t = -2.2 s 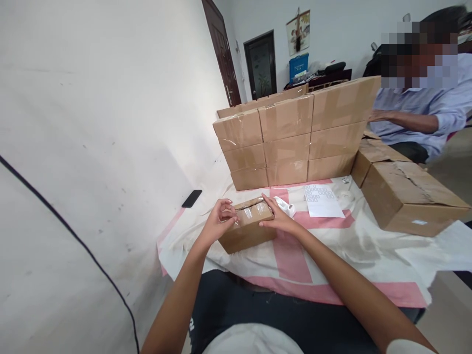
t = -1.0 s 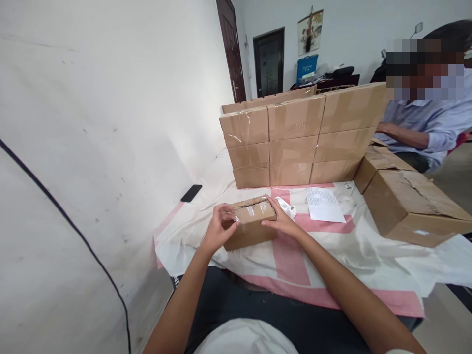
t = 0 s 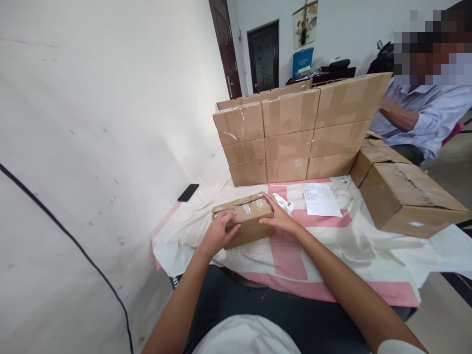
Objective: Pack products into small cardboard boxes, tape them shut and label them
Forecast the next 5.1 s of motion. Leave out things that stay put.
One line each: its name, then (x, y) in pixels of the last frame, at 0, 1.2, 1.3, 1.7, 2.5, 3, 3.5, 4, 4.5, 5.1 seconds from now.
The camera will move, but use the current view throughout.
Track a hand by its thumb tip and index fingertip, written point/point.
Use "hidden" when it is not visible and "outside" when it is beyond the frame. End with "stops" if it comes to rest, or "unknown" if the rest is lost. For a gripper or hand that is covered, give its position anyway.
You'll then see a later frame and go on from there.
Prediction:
small taped cardboard box: (244, 220) (246, 220) (246, 220) (243, 220) (242, 221) (241, 219) (242, 221) (244, 215) (239, 210) (239, 210)
white label sheet: (321, 200) (321, 200) (321, 200) (321, 200) (321, 200) (321, 200) (321, 200) (318, 195) (295, 181) (288, 185)
left hand: (238, 225)/(237, 220) (237, 222)/(228, 204) (236, 219)/(227, 203) (222, 194)/(220, 200) (227, 193)/(226, 198) (231, 198)/(229, 202) (240, 202)/(237, 205) (244, 198)/(241, 193) (298, 206)/(298, 197) (289, 195)/(288, 193)
right hand: (258, 221)/(260, 192) (258, 221)/(261, 191) (258, 222)/(261, 192) (258, 222)/(261, 192) (258, 221)/(261, 192) (258, 221)/(260, 192) (257, 223)/(259, 193) (300, 202)/(325, 193) (300, 197)/(310, 175) (296, 203)/(303, 176)

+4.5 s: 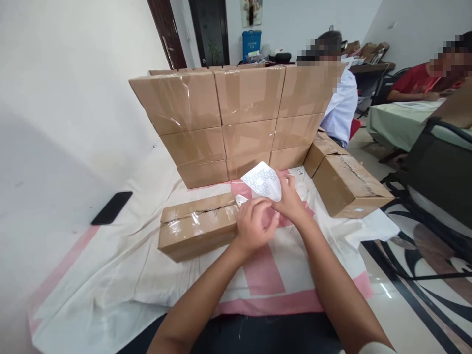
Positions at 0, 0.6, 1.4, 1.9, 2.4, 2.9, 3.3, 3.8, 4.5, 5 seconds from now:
white label sheet: (263, 182) (256, 188) (264, 204) (264, 207) (268, 211) (266, 211) (265, 201) (277, 196) (275, 201) (284, 208)
small white label sticker: hidden hidden hidden hidden hidden hidden hidden (298, 182) (272, 194) (263, 215)
left hand: (274, 217)/(273, 208) (259, 200)/(255, 195) (260, 198)/(263, 201) (261, 200)/(263, 208) (267, 204)/(271, 199) (265, 202)/(269, 209) (261, 200)/(263, 210) (268, 196)/(265, 190) (270, 189)/(272, 203) (265, 223)/(267, 224)
right hand: (269, 199)/(277, 172) (266, 208)/(272, 176) (264, 201)/(267, 194) (270, 197)/(267, 196) (271, 198)/(269, 198) (273, 199)/(269, 197) (277, 193)/(273, 195) (298, 185)/(294, 183) (278, 196)/(269, 195) (262, 210)/(263, 217)

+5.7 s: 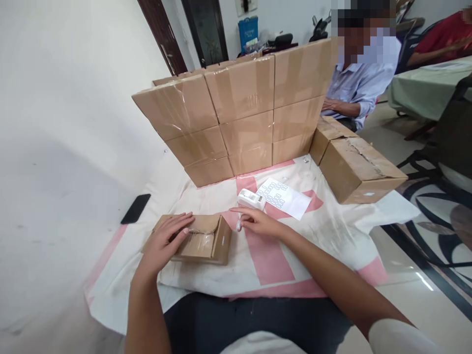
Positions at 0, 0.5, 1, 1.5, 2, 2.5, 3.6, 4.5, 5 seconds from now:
small taped cardboard box: (190, 239) (189, 238) (190, 236) (190, 236) (190, 236) (190, 237) (201, 231) (392, 208) (378, 196)
small white label sticker: (239, 225) (225, 243) (225, 242) (225, 241) (225, 241) (224, 241) hidden hidden hidden
taped cardboard box with label: (360, 169) (360, 169) (360, 169) (360, 169) (360, 169) (360, 169) (360, 169) (349, 163) (338, 158)
left hand: (190, 230)/(196, 218) (194, 230)/(197, 218) (195, 229)/(197, 217) (196, 228)/(198, 217) (196, 229)/(198, 218) (197, 229)/(199, 218) (185, 237)/(187, 226) (221, 247)/(222, 241) (222, 248)/(223, 243)
right hand: (241, 223)/(230, 214) (226, 244)/(221, 212) (225, 242)/(221, 211) (226, 242)/(221, 211) (224, 242)/(221, 212) (224, 238)/(227, 231) (213, 285)/(226, 227) (401, 253)/outside (387, 236)/(451, 229)

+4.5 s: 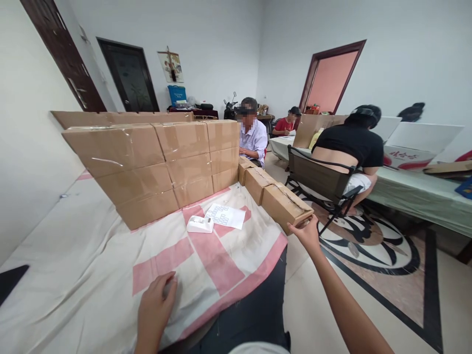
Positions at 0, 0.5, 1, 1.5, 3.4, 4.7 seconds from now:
small taped cardboard box: (286, 207) (279, 203) (272, 194) (265, 186) (265, 186) hidden
small cardboard box with torn flaps: hidden hidden hidden hidden (75, 182) (10, 201)
taped cardboard box with label: (258, 183) (252, 181) (249, 178) (245, 175) hidden hidden
left hand: (175, 281)/(174, 276) (177, 280)/(176, 277) (177, 279)/(177, 277) (176, 280)/(178, 280) (46, 289)/(62, 295) (78, 219)/(14, 220)
right hand: (288, 224)/(308, 213) (282, 218)/(299, 206) unknown

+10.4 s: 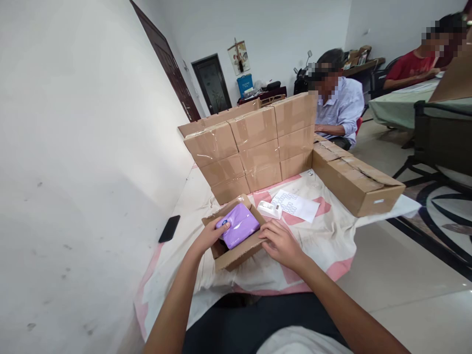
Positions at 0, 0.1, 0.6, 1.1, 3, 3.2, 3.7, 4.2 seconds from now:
small cardboard box with torn flaps: (235, 236) (235, 236) (236, 237) (237, 236) (229, 240) (229, 238) (232, 234) (227, 228)
purple soft pack: (238, 225) (238, 227) (242, 234) (239, 234) (238, 235) (236, 234) (233, 234) (232, 230)
left hand: (229, 222)/(230, 223) (233, 226)/(233, 227) (238, 237)/(235, 235) (234, 232)/(232, 232) (229, 236)/(232, 232) (229, 231)/(232, 231) (222, 222)/(230, 225) (217, 220)/(223, 221)

